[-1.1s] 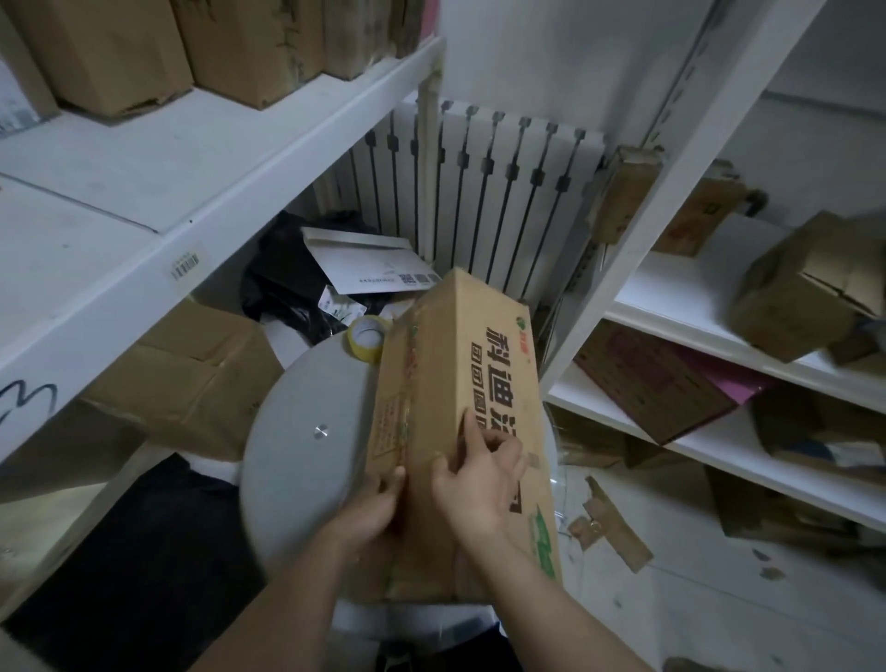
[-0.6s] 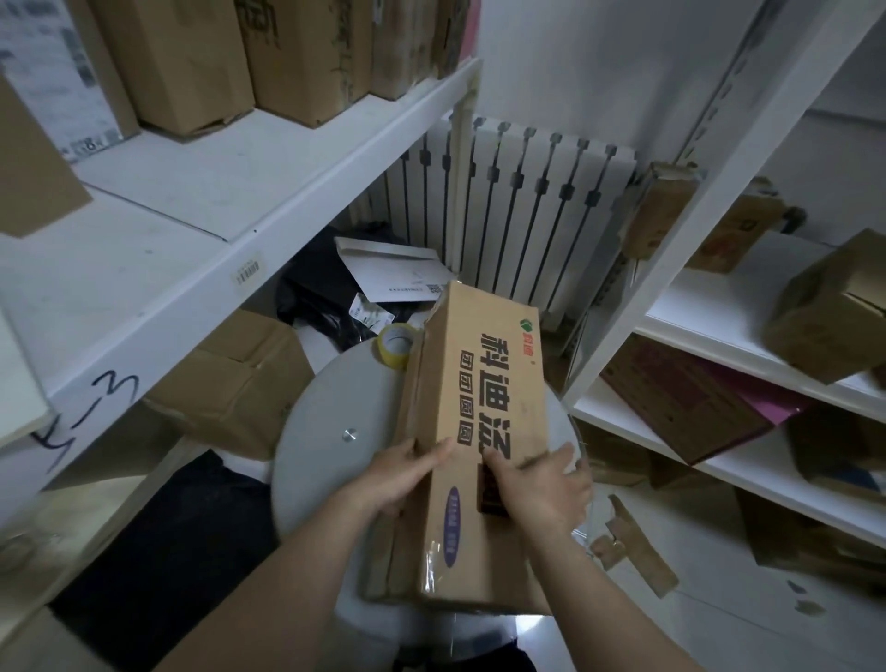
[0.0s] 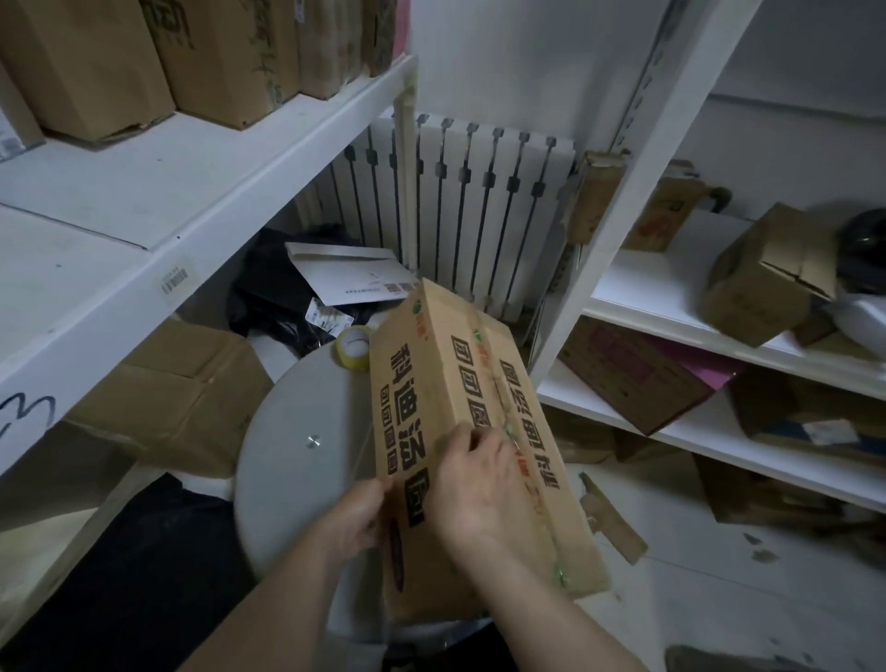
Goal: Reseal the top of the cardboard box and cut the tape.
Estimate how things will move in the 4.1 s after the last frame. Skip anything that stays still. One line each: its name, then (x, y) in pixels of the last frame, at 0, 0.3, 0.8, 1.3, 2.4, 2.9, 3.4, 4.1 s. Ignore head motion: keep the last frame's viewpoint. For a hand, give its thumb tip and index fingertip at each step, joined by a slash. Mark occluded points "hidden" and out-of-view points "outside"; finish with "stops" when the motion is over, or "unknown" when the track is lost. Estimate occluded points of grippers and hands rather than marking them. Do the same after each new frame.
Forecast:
brown cardboard box with black Chinese lettering and printed tape: (468, 446) (463, 453) (472, 474) (470, 465) (396, 394) (389, 385) (386, 385) (380, 391)
left hand: (395, 485)/(412, 499) (398, 469)/(409, 496) (407, 487)/(402, 490) (394, 456)/(416, 445) (346, 476)/(343, 411) (335, 457)/(339, 401) (325, 444)/(337, 392) (359, 412)/(353, 431)
right hand: (438, 465)/(460, 424) (433, 482)/(447, 443) (489, 477)/(520, 450) (515, 514)/(546, 507) (510, 407)/(513, 378) (510, 403)/(503, 376) (508, 414)/(504, 397) (478, 375)/(480, 395)

